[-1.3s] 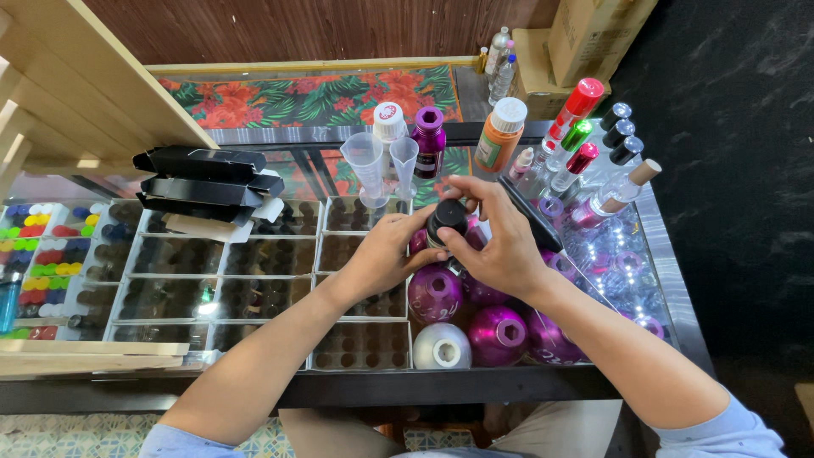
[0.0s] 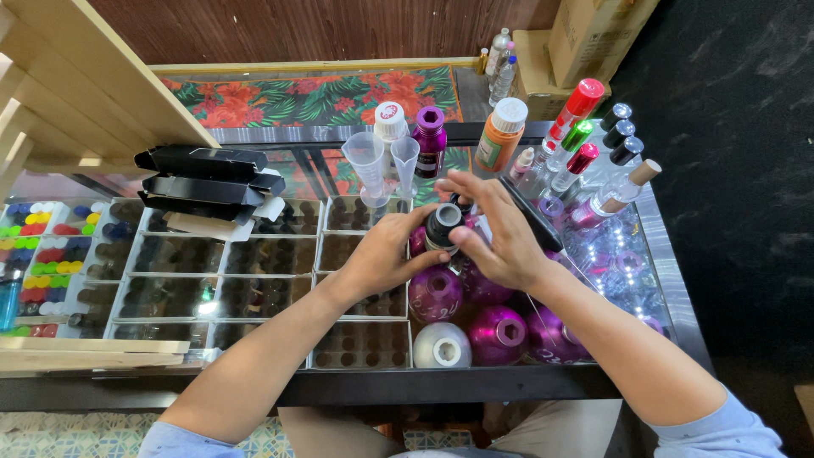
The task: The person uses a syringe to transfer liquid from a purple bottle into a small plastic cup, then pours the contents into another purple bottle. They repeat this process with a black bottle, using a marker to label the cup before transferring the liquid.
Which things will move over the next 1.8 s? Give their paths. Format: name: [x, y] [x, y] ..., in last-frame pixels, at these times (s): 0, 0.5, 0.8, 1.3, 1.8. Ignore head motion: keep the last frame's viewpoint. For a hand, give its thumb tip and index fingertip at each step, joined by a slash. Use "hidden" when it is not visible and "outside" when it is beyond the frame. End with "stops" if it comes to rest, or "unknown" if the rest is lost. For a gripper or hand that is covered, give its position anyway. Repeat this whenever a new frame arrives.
black bottle with pale label: [441, 228] [438, 236] [438, 241] [436, 248] [435, 248]
left hand: [453, 258]/[446, 205] [451, 264]/[446, 204] [454, 269]/[452, 214] [450, 278]/[453, 226] [451, 276]/[452, 225]
right hand: [450, 229]/[450, 170] [445, 217]/[476, 209] [448, 219]/[475, 223] [444, 230]/[476, 245] [446, 220]/[479, 242]

